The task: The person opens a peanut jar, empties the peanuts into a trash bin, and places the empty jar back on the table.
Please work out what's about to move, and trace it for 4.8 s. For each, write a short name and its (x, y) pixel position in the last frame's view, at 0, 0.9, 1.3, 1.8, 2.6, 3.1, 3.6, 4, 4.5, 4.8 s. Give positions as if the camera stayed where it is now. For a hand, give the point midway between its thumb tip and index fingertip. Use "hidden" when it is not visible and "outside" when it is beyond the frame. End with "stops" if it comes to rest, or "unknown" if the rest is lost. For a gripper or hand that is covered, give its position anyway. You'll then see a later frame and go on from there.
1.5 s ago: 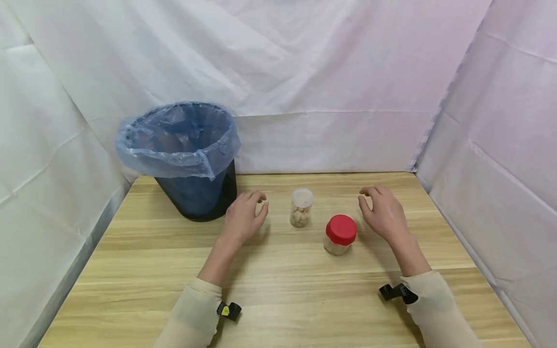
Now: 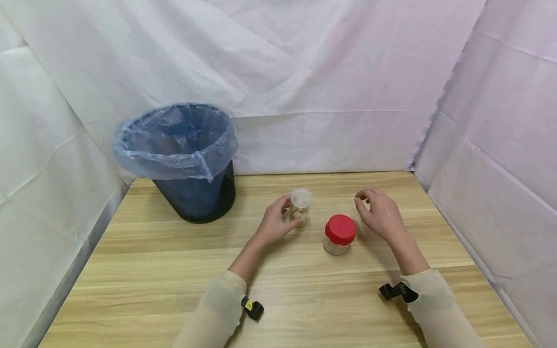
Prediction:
clear plastic jar: (299, 211) (293, 207) (289, 207) (288, 206) (291, 206) (291, 207) (295, 210) stops
translucent white jar lid: (301, 197) (296, 193) (294, 193) (297, 193) (304, 193) (307, 195) (315, 200) stops
peanuts in shells: (298, 217) (292, 214) (286, 214) (282, 213) (284, 212) (284, 212) (286, 215) (287, 216) (282, 213) (287, 215)
right hand: (358, 200) (359, 199) (359, 199) (355, 196) (335, 189) (328, 191) (317, 197) stops

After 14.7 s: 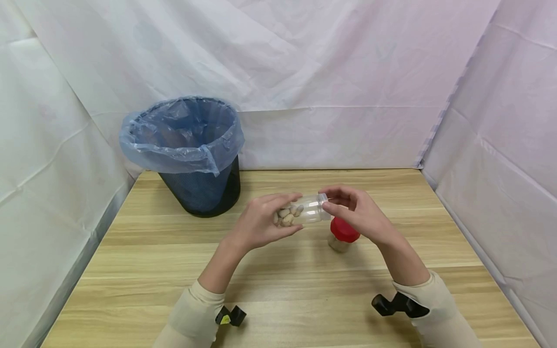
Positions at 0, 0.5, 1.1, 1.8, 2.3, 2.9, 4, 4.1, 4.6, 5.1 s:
clear plastic jar: (299, 211) (298, 210) (298, 210) (298, 210) (297, 209) (294, 205) (278, 194) (277, 193) (272, 191) (272, 191)
translucent white jar lid: (325, 206) (325, 205) (324, 205) (325, 206) (325, 203) (332, 198) (322, 189) (323, 189) (333, 191) (337, 195)
peanuts in shells: (288, 216) (286, 214) (286, 214) (286, 214) (285, 213) (281, 209) (267, 200) (266, 200) stops
left hand: (302, 214) (301, 213) (301, 213) (301, 214) (300, 213) (296, 208) (280, 196) (279, 196) (275, 194) (275, 193)
right hand: (322, 201) (323, 201) (322, 201) (324, 200) (324, 200) (331, 193) (324, 185) (325, 186) (338, 188) (342, 194)

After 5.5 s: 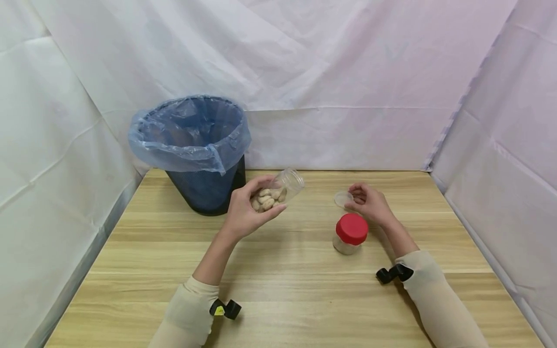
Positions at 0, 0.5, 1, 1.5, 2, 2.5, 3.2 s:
clear plastic jar: (278, 191) (276, 191) (275, 189) (265, 194) (260, 193) (246, 188) (221, 157)
peanuts in shells: (268, 198) (268, 197) (266, 197) (256, 201) (252, 200) (235, 196) (208, 169)
left hand: (280, 193) (279, 193) (278, 192) (268, 196) (262, 197) (250, 190) (225, 161)
right hand: (349, 198) (349, 200) (356, 191) (367, 191) (370, 192) stops

